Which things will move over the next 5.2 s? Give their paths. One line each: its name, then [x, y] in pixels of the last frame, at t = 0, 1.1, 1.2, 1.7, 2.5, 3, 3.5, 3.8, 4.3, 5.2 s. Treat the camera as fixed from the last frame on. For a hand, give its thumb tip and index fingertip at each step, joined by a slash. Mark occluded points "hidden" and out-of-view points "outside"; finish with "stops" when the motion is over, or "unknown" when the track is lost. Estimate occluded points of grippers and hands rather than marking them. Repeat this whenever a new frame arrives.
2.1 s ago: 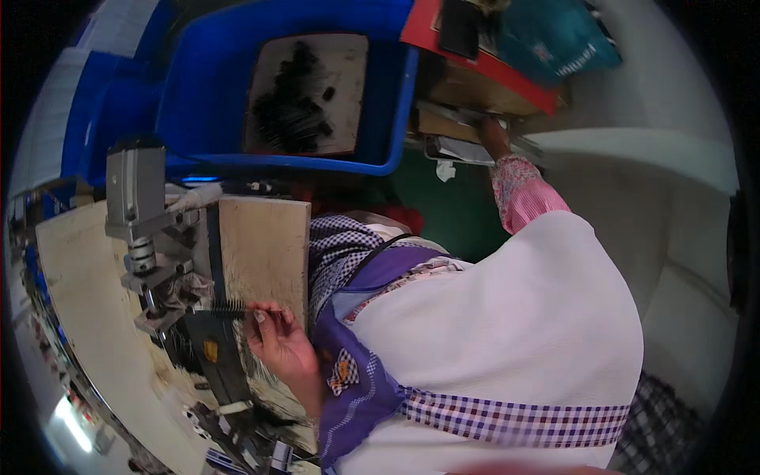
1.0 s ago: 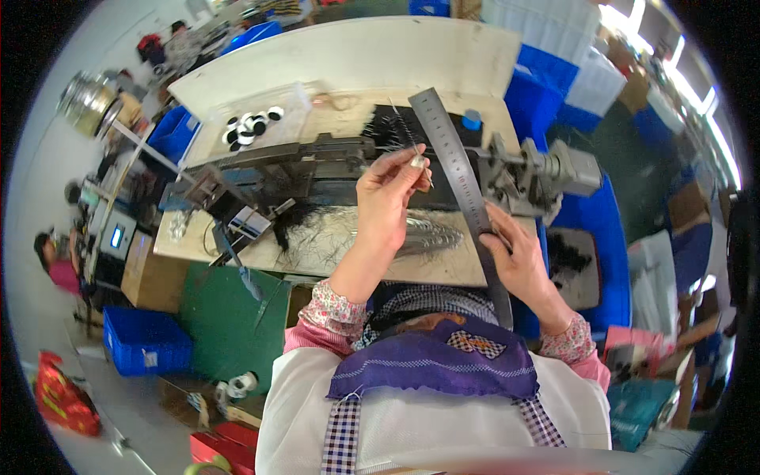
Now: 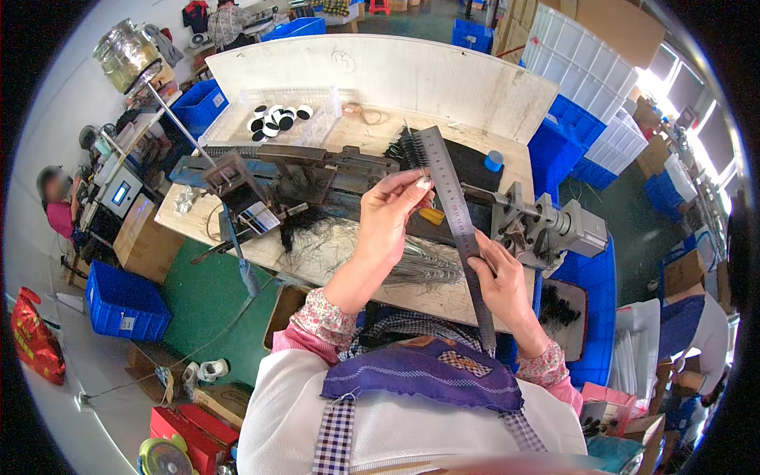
long steel ruler: [462, 226] [469, 232] [469, 235] [469, 235] [520, 231] [557, 325] [500, 417] [500, 423] hidden hidden
black twisted-wire brush: [414, 150] [435, 158] [437, 156] [440, 157] [443, 165] [529, 192] [523, 238] [509, 255] [491, 242] hidden
left hand: [421, 184]/[423, 173] [444, 188]/[443, 179] [444, 186]/[445, 178] [447, 185]/[446, 177] [458, 184]/[461, 178] [533, 217]/[537, 210] [520, 259]/[522, 240] [507, 267]/[519, 251] [485, 231]/[494, 238] [342, 223]/[358, 213]
right hand: [474, 261]/[473, 226] [479, 268]/[480, 240] [477, 268]/[480, 240] [477, 267]/[479, 237] [519, 242]/[508, 226] [552, 337]/[560, 325] [492, 439]/[498, 434] [492, 447]/[498, 440] [504, 438]/[510, 433] [429, 143]/[433, 139]

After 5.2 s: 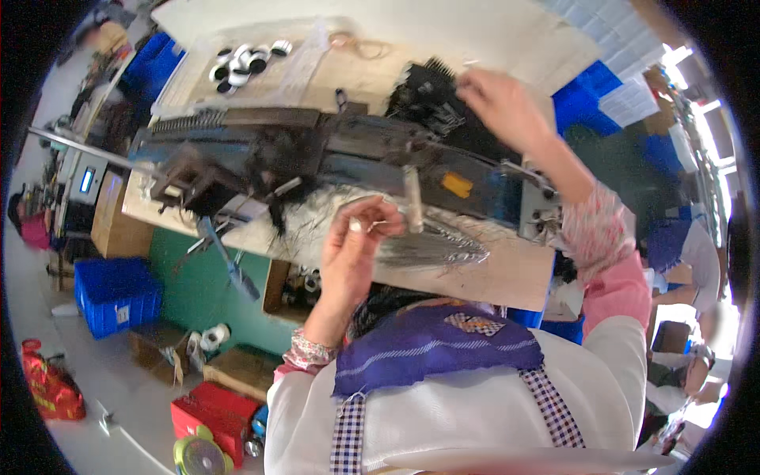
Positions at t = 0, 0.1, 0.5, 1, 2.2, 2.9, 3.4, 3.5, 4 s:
small yellow bristle holder: [457, 184] [457, 184] [457, 184] [450, 193] [485, 236] [454, 148] [447, 154] [447, 149] [447, 146]
small grey metal comb: hidden hidden hidden [454, 187] [486, 226] [466, 118] [449, 140] [458, 142] [451, 140]
left hand: [356, 220]/[374, 198] [319, 217]/[341, 211] [269, 198]/[288, 203] [264, 201]/[277, 201] [449, 153]/[456, 166] [444, 146]/[466, 161] [405, 141]/[458, 148] [403, 146]/[455, 148] [404, 141]/[453, 143]
right hand: [461, 98]/[463, 92] [457, 84]/[459, 78] [458, 212]/[460, 197] [460, 199]/[466, 184] [498, 220]/[499, 210] [463, 138]/[451, 138] [472, 154]/[462, 137] [478, 146]/[471, 136] [481, 151]/[470, 144]

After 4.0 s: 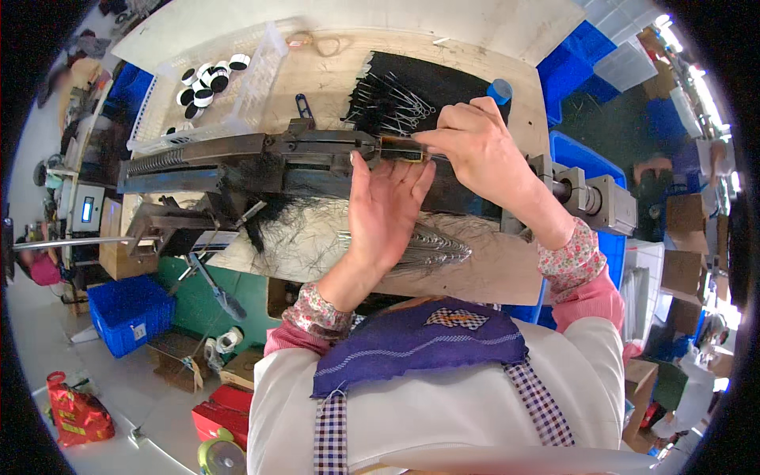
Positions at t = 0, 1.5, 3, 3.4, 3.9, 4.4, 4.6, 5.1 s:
small grey metal comb: [406, 141] [425, 128] hidden hidden hidden hidden hidden hidden
blue thread snips: [304, 107] [304, 107] hidden [295, 80] [303, 244] [285, 219] stops
left hand: [353, 152]/[411, 144] [346, 151]/[399, 156] [266, 292]/[277, 281] [256, 277]/[262, 267] [239, 265]/[247, 254] [262, 220]/[266, 217] [265, 216]/[268, 211] [261, 212]/[263, 195]
right hand: [442, 149]/[428, 143] [440, 147]/[439, 122] [318, 89]/[304, 95] [317, 69]/[319, 64] [314, 242]/[319, 233] [300, 227]/[305, 219] stops

